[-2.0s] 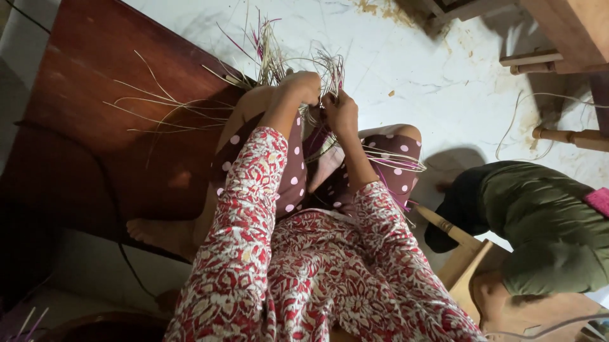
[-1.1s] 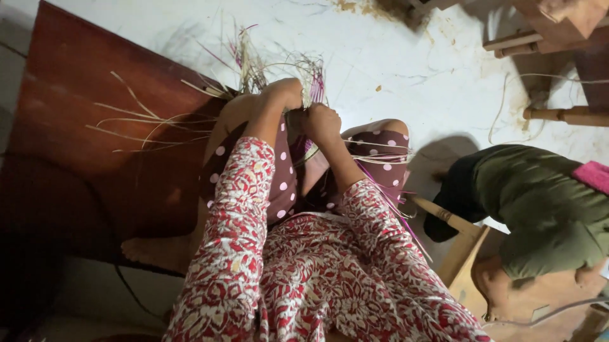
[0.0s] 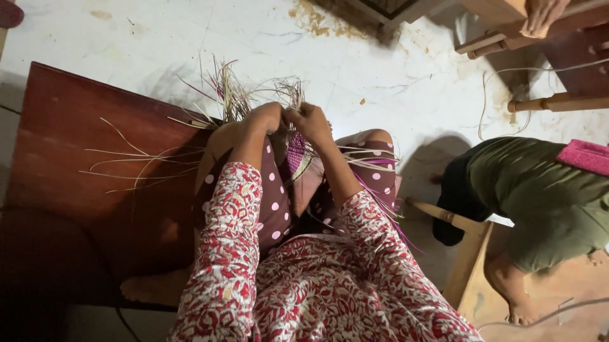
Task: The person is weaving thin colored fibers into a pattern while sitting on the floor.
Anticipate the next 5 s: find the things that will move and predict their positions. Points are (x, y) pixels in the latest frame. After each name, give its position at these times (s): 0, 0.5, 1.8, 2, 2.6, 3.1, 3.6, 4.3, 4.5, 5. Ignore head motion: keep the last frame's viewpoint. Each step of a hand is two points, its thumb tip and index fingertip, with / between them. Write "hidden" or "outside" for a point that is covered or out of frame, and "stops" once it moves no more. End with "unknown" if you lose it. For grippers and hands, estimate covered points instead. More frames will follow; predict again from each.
left hand: (278, 133)/(279, 121) (278, 127)/(277, 125) (280, 130)/(277, 124) (280, 129)/(279, 126) (284, 126)/(281, 122) stops
right hand: (287, 115)/(293, 122) (288, 121)/(296, 125) (286, 119)/(294, 123) (290, 126)/(296, 128) (284, 138)/(293, 141) (293, 136)/(298, 135) (295, 127)/(300, 131) (294, 134)/(298, 130) stops

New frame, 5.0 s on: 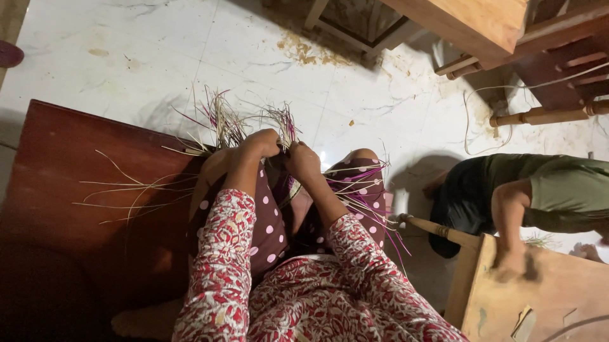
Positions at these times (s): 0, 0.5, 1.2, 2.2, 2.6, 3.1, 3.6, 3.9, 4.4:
right hand: (285, 157)/(292, 155) (285, 159)/(296, 160) (289, 162)/(301, 173) (290, 170)/(299, 176) (283, 163)/(294, 165) (284, 145)/(288, 151) (276, 166)/(287, 170) (283, 165)/(289, 160) (283, 147)/(288, 153)

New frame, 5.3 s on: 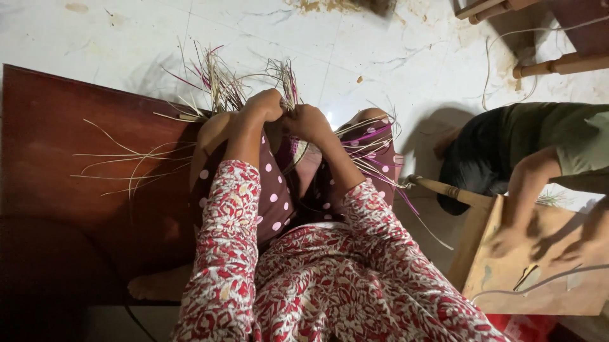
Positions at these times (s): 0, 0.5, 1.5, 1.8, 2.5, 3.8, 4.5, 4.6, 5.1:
right hand: (282, 122)/(292, 123) (288, 120)/(294, 121) (286, 121)/(290, 120) (284, 121)/(289, 122) (290, 110)/(295, 117) (290, 120)/(296, 117) (293, 117)/(298, 117) (291, 117)/(298, 118) (291, 109)/(298, 109)

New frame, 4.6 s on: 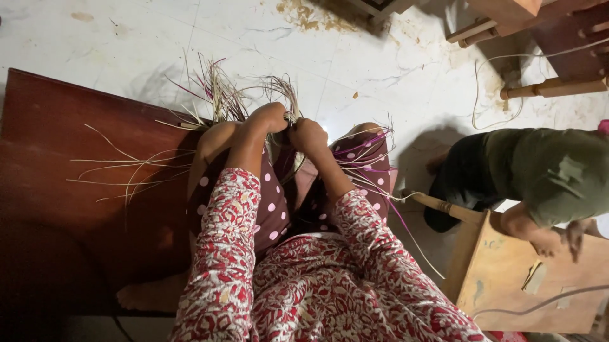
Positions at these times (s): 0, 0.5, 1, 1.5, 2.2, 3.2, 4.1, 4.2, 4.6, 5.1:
right hand: (290, 131)/(297, 132) (291, 123)/(298, 124) (285, 136)/(294, 136) (294, 131)/(293, 128) (293, 122)/(295, 122) (296, 129)/(296, 127) (296, 124)/(298, 120) (295, 123)/(299, 120) (295, 121)/(299, 117) (286, 132)/(294, 136)

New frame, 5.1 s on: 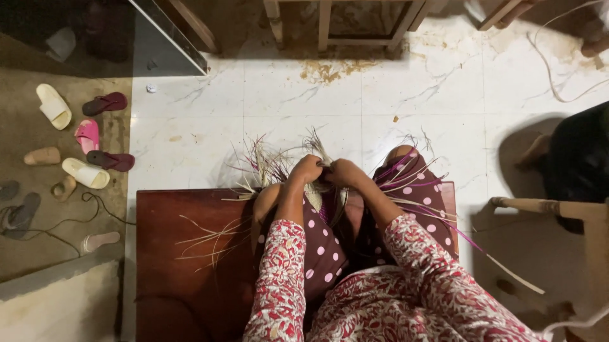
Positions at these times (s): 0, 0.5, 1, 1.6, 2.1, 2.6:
right hand: (323, 177)/(332, 178) (334, 168)/(335, 168) (333, 170)/(336, 174) (326, 164)/(332, 162) (332, 164)/(331, 158) (323, 177)/(334, 176)

